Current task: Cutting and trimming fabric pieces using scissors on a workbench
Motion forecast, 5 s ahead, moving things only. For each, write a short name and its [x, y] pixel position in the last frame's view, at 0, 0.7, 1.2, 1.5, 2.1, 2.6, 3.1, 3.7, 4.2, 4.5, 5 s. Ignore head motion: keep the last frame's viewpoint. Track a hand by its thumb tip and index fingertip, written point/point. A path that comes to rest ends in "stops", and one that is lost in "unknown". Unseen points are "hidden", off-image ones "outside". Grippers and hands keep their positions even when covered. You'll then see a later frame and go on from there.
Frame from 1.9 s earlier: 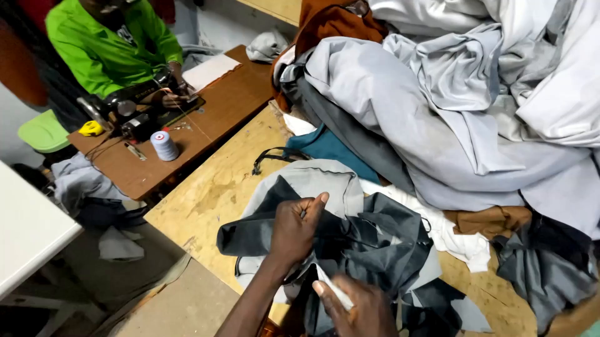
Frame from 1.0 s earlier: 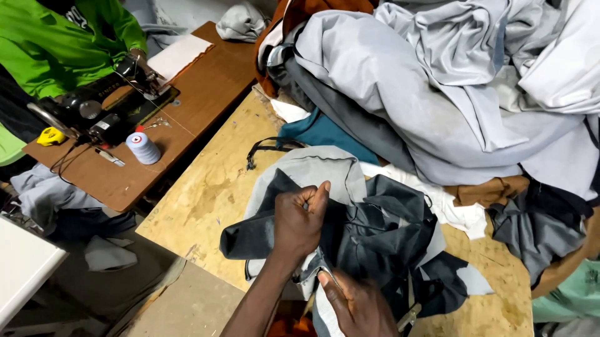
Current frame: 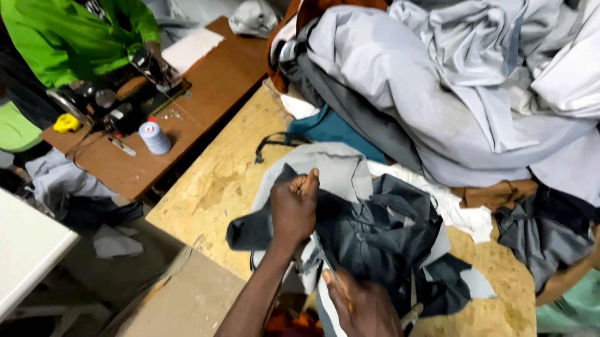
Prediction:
dark and light grey fabric piece: [347, 225] [335, 219] [333, 223] [335, 219] [350, 226] [344, 226] [348, 227] [348, 228] [336, 227] stops
scissors with brass and black handles: [414, 310] [414, 310] [414, 310] [414, 310] [411, 311] outside [404, 290] [372, 304] [347, 309] [340, 304] [326, 285]
left hand: [314, 172]/[296, 201] [338, 267]/[325, 263] [299, 237]/[295, 271] [310, 232]/[311, 252] [332, 250]/[326, 261] [338, 261]/[302, 252] [349, 260]/[348, 266] [359, 277]/[347, 282] [331, 286]/[300, 261] [318, 279]/[289, 256] [314, 260]/[307, 264]
right hand: [328, 282]/[333, 284] [344, 265]/[341, 257] [330, 286]/[326, 289] [362, 282]/[348, 295] [402, 321]/[407, 329] outside/[398, 326] [393, 291]/[378, 311] [361, 318]/[375, 310] [338, 329]/[342, 334] [327, 333]/[345, 319] [312, 302]/[335, 287]

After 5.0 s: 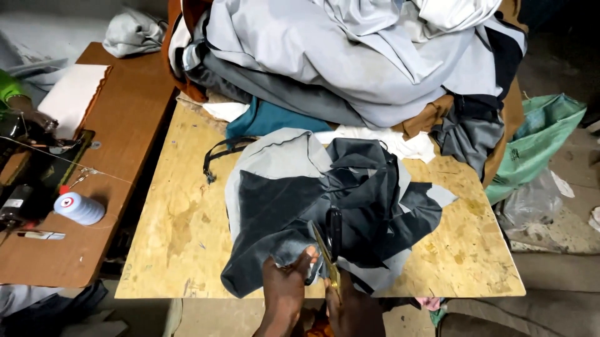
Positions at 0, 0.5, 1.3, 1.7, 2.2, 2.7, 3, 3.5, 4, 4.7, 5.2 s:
dark and light grey fabric piece: [317, 208] [317, 208] [316, 211] [315, 206] [323, 208] [327, 206] [326, 205] [322, 208] [316, 210] [306, 218] [312, 213]
scissors with brass and black handles: [331, 262] [329, 264] [360, 249] stops
left hand: [312, 248]/[306, 254] [311, 249]/[306, 247] [301, 253]/[298, 254] [300, 264]/[293, 267] [324, 285]/[314, 252] [315, 247]/[313, 269] [328, 238]/[313, 274] [330, 250]/[324, 244] [310, 260]/[310, 255] [263, 270]/[253, 264] [256, 264]/[250, 259]
right hand: [326, 284]/[339, 260] [323, 286]/[334, 269] [364, 249]/[362, 234] [313, 269]/[311, 271] [325, 269]/[344, 278] [331, 268]/[346, 272] [336, 254]/[330, 244] [340, 233]/[335, 235] [331, 245]/[331, 239] [286, 320]/[284, 303] outside/[271, 318]

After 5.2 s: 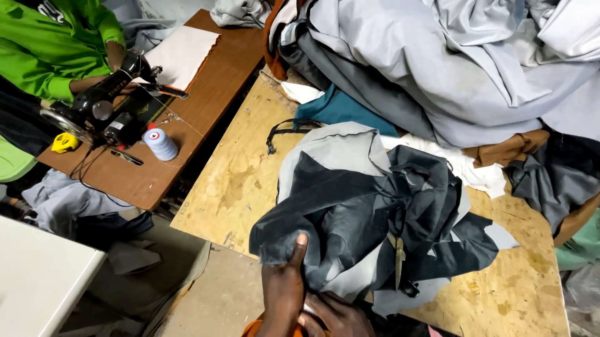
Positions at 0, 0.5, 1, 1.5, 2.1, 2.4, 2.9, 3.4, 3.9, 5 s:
dark and light grey fabric piece: [366, 206] [368, 202] [371, 203] [398, 201] [411, 199] [405, 202] [390, 198] [393, 202] [391, 204] [384, 210]
scissors with brass and black handles: [399, 255] [399, 255] [399, 255] [399, 255] [399, 255] [399, 255] [399, 255] [388, 257] [401, 264] [420, 253]
left hand: [303, 235]/[294, 231] [363, 242]/[330, 263] [344, 237]/[334, 237] [389, 229]/[386, 234] [379, 234]/[396, 212] [369, 230]/[385, 222] [379, 238]/[390, 206] [377, 241]/[384, 205] [379, 250]/[386, 208] [392, 262]/[404, 220]
right hand: [302, 312]/[298, 291] [348, 267]/[344, 216] [360, 220]/[387, 239] [389, 208]/[388, 192] [391, 204]/[390, 195] [388, 195]/[391, 213] [375, 199]/[374, 202] [383, 250]/[393, 252] [400, 260]/[404, 253] [436, 268]/[425, 248]

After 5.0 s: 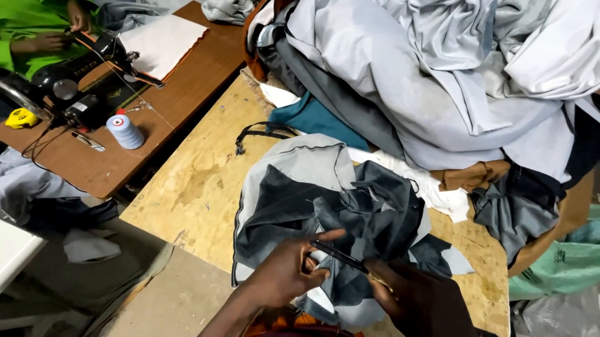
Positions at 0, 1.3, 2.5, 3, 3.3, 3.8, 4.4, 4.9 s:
scissors with brass and black handles: [361, 268] [360, 260] [379, 251] hidden hidden hidden hidden hidden
left hand: [327, 274]/[347, 232] [325, 267]/[342, 220] [319, 267]/[322, 206] [325, 267]/[308, 231] [319, 250]/[292, 242] [328, 252]/[330, 267] [326, 252]/[321, 275] [332, 253]/[323, 278]
right hand: [376, 284]/[368, 263] [376, 274]/[368, 257] [381, 252]/[378, 244] [318, 242]/[317, 229] [338, 224]/[340, 212] [356, 217]/[349, 222] [348, 218]/[344, 235] [357, 203]/[359, 239]

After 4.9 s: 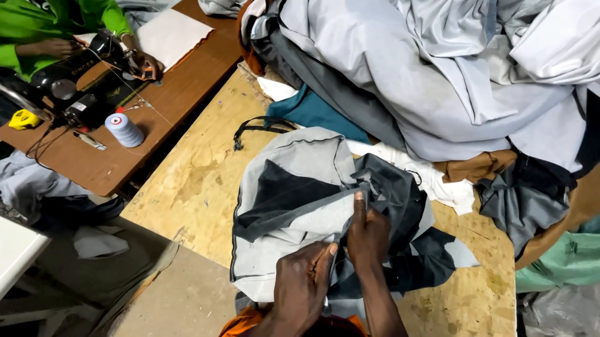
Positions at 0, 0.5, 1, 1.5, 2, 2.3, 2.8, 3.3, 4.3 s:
scissors with brass and black handles: hidden hidden [363, 253] [363, 253] [363, 253] [363, 253] [363, 253] [364, 254] [384, 271]
left hand: [332, 247]/[323, 272] [334, 249]/[325, 274] [312, 252]/[318, 258] [308, 248]/[312, 260] [329, 255]/[332, 269] [325, 251]/[328, 270] [314, 236]/[312, 251] [308, 233]/[305, 247] [299, 250]/[323, 246]
right hand: [359, 196]/[361, 233] [359, 194]/[361, 228] [375, 210]/[375, 204] [330, 249]/[330, 249] [328, 222]/[360, 248] [332, 212]/[354, 241] [377, 241]/[376, 239] [360, 257]/[368, 256] [375, 296]/[381, 285]

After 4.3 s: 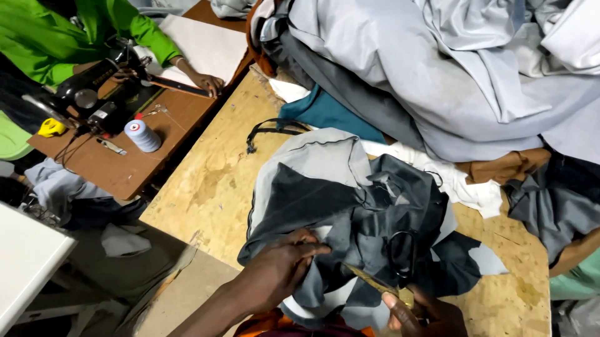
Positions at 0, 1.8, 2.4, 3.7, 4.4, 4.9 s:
scissors with brass and black handles: [394, 286] [383, 291] [356, 297] [355, 307] [346, 299] [344, 291]
left hand: [306, 259]/[332, 255] [287, 261]/[306, 279] [314, 299]/[325, 282] [314, 308]/[334, 272] [312, 311]/[334, 264] [318, 306]/[338, 252]
right hand: [387, 307]/[393, 296] [369, 301]/[373, 312] [362, 313]/[364, 307] [371, 325]/[367, 303] [359, 316]/[356, 299] [359, 308]/[357, 293]

